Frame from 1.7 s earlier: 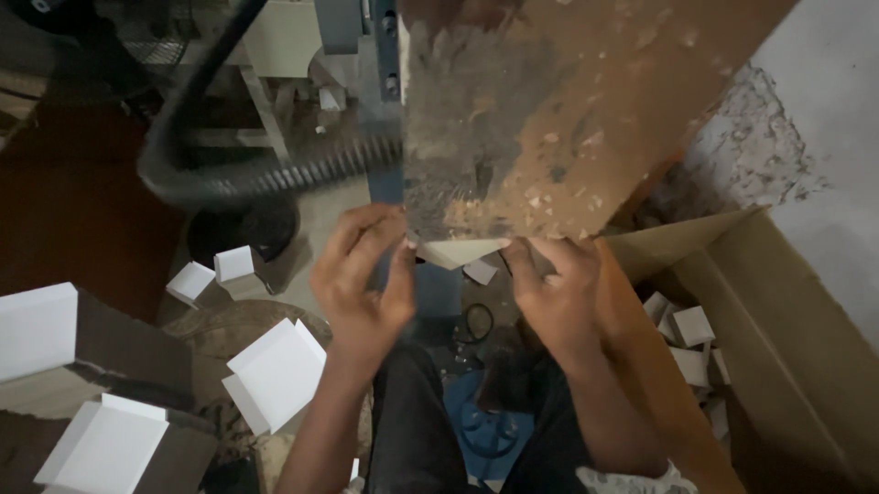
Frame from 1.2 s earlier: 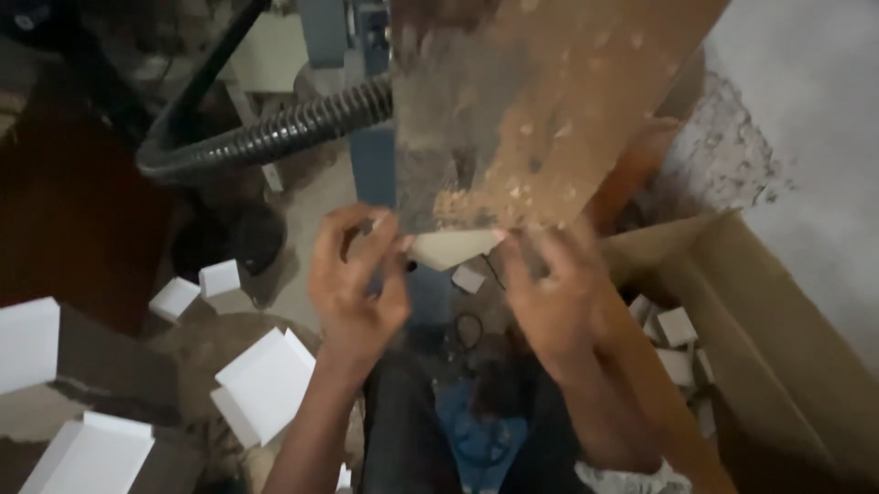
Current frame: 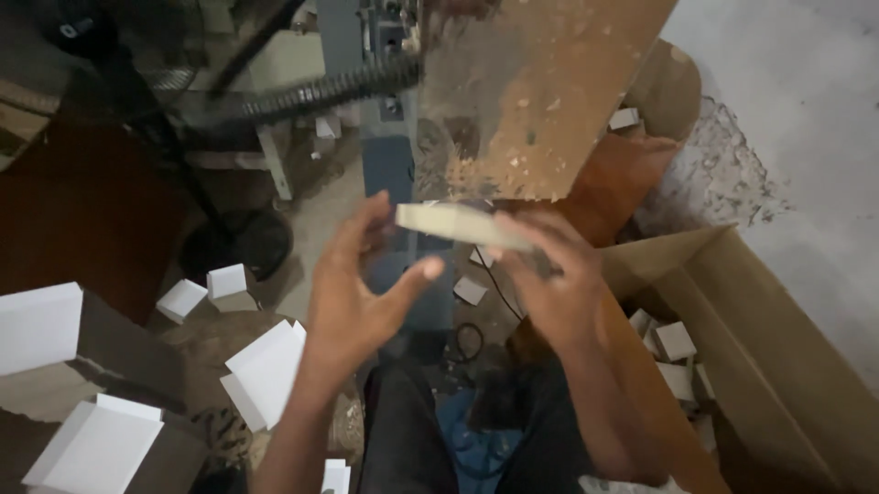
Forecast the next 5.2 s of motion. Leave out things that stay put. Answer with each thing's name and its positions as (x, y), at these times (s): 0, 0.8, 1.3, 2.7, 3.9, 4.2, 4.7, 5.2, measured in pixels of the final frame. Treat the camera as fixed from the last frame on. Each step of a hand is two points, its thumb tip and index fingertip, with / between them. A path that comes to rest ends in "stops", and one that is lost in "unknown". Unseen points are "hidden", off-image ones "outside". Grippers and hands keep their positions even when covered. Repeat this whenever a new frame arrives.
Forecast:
small white cardboard box: (460, 225) (482, 328) (680, 320) hidden hidden hidden hidden hidden
small white cardboard box: (269, 373) (269, 373) (278, 346) (486, 223) (461, 211) (459, 228) (453, 231) (472, 303)
left hand: (429, 260)/(386, 192) (435, 400)/(414, 261) (298, 385)/(292, 368) (438, 235)/(452, 217) (428, 221)/(429, 206) (415, 214)/(415, 200) (433, 263)/(377, 185) (424, 380)/(399, 246)
right hand: (492, 252)/(499, 221) (521, 413)/(540, 272) (584, 362)/(632, 300) (507, 241)/(518, 226) (495, 230)/(502, 214) (488, 228)/(500, 208) (495, 255)/(495, 234) (511, 383)/(525, 248)

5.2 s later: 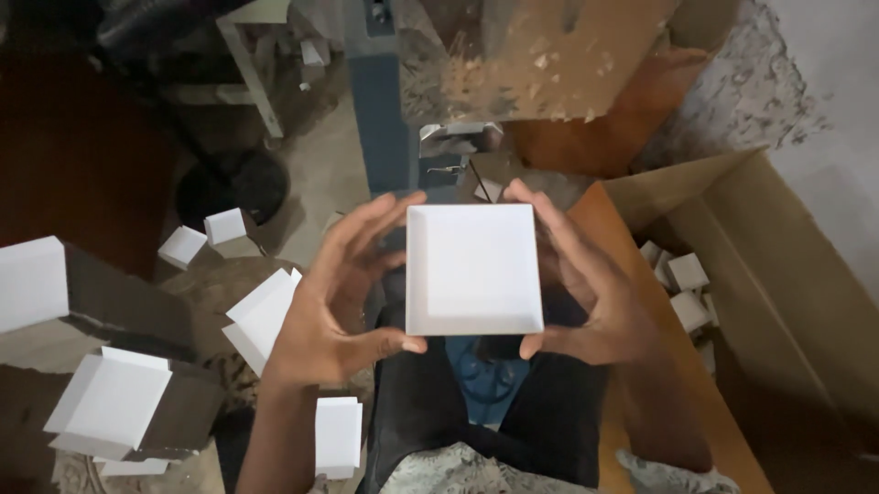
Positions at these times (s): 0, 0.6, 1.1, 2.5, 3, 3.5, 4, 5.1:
small white cardboard box: (474, 269) (705, 252) hidden hidden hidden hidden hidden hidden
small white cardboard box: (264, 318) (275, 307) (366, 324) (461, 172) (451, 154) (452, 166) (449, 197) (659, 266)
left hand: (422, 351)/(388, 198) (308, 345)/(301, 318) (321, 331)/(321, 326) (401, 168)/(401, 148) (389, 161)/(393, 145) (401, 153)/(395, 135) (431, 244)/(373, 138) (363, 351)/(338, 283)
right hand: (520, 348)/(536, 196) (631, 321)/(652, 251) (478, 327)/(489, 271) (503, 169)/(514, 156) (500, 164)/(506, 152) (492, 164)/(513, 141) (494, 228)/(491, 214) (638, 406)/(709, 284)

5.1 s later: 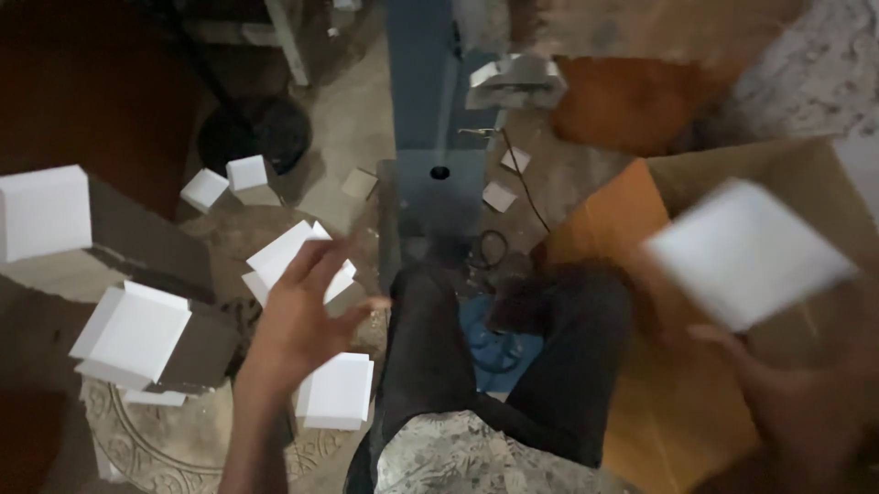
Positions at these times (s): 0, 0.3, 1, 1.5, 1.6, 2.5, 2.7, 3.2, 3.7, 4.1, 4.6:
small white cardboard box: (288, 261) (301, 259) (411, 262) (524, 123) (521, 118) (565, 101) (545, 90) (588, 112) (519, 108) (497, 198) (704, 222)
left hand: (385, 311)/(364, 238) (301, 295)/(309, 288) (345, 290)/(349, 275) (438, 127)/(451, 90) (427, 132)/(441, 97) (466, 144)/(484, 119) (456, 130)/(475, 95) (513, 147)/(540, 131) (451, 123)/(434, 73) (459, 290)/(408, 107) (393, 299)/(374, 229)
right hand: (680, 400)/(793, 280) (685, 316)/(748, 275) (494, 302)/(508, 236) (566, 142)/(572, 132) (568, 136)/(571, 126) (564, 146)/(577, 132) (576, 115)/(606, 106) (572, 150)/(612, 100) (551, 125)/(580, 100) (507, 285)/(512, 254) (555, 340)/(613, 226)

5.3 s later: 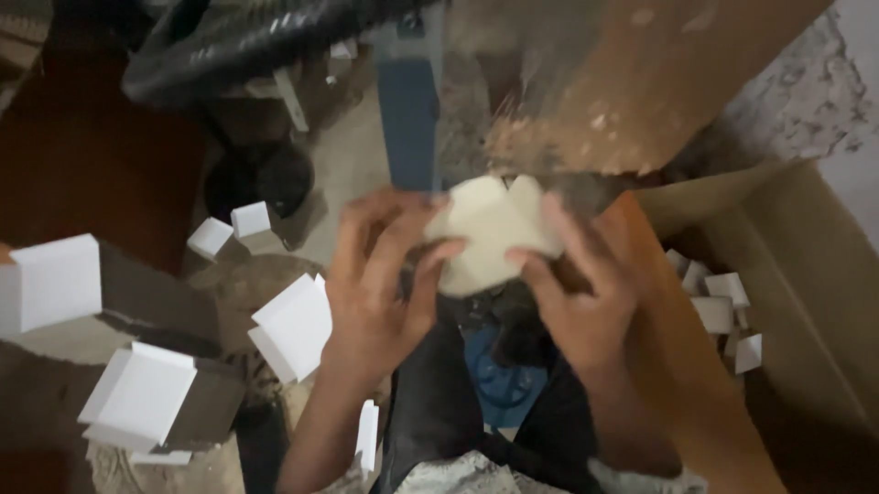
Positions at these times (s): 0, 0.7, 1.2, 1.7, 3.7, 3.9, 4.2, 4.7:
small white cardboard box: (490, 236) (490, 183) (537, 203) (507, 359) (445, 383) (442, 374) (498, 346) (655, 392)
left hand: (433, 241)/(427, 210) (472, 217)/(464, 194) (468, 208)/(490, 187) (450, 332)/(443, 316) (462, 382)/(452, 385) (451, 372)/(446, 380) (493, 344)/(489, 346) (631, 360)/(632, 364)
right hand: (506, 256)/(538, 211) (540, 198)/(570, 182) (543, 201)/(561, 166) (520, 298)/(521, 284) unknown

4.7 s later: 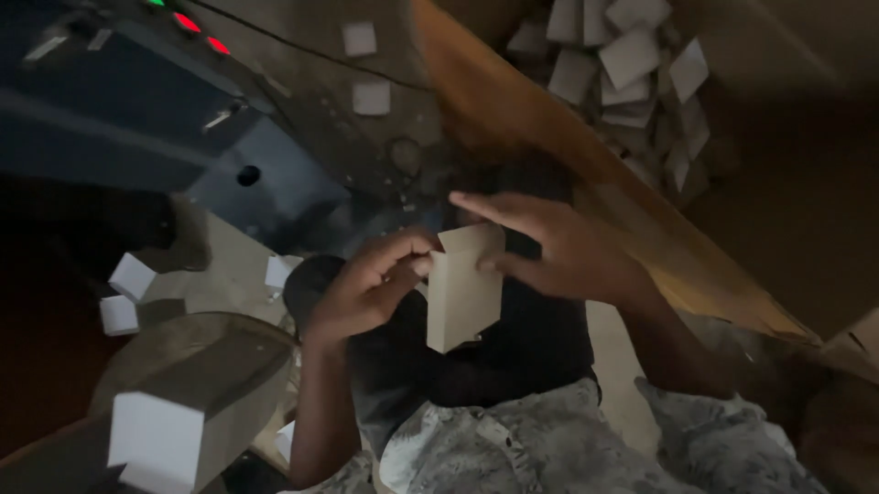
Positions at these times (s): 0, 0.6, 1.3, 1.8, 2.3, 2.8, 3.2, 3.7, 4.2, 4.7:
small white cardboard box: (464, 285) (74, 468) outside outside outside outside outside outside outside outside
left hand: (430, 262)/(435, 264) outside outside outside outside outside outside outside outside outside/(41, 473)
right hand: (489, 258)/(471, 188) (159, 414)/(131, 403) outside outside outside/(11, 276) outside outside outside outside outside

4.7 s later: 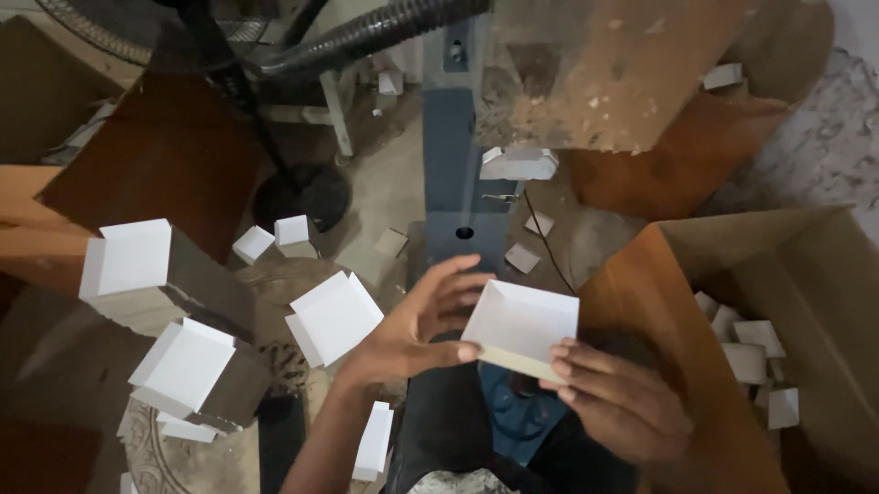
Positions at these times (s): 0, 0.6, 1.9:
small white cardboard box: (522, 329) (540, 341) (562, 363)
left hand: (477, 351)/(474, 257) (489, 397)/(486, 281) (491, 435)/(498, 304)
right hand: (556, 395)/(562, 384) (570, 420)/(599, 292) (609, 436)/(603, 360)

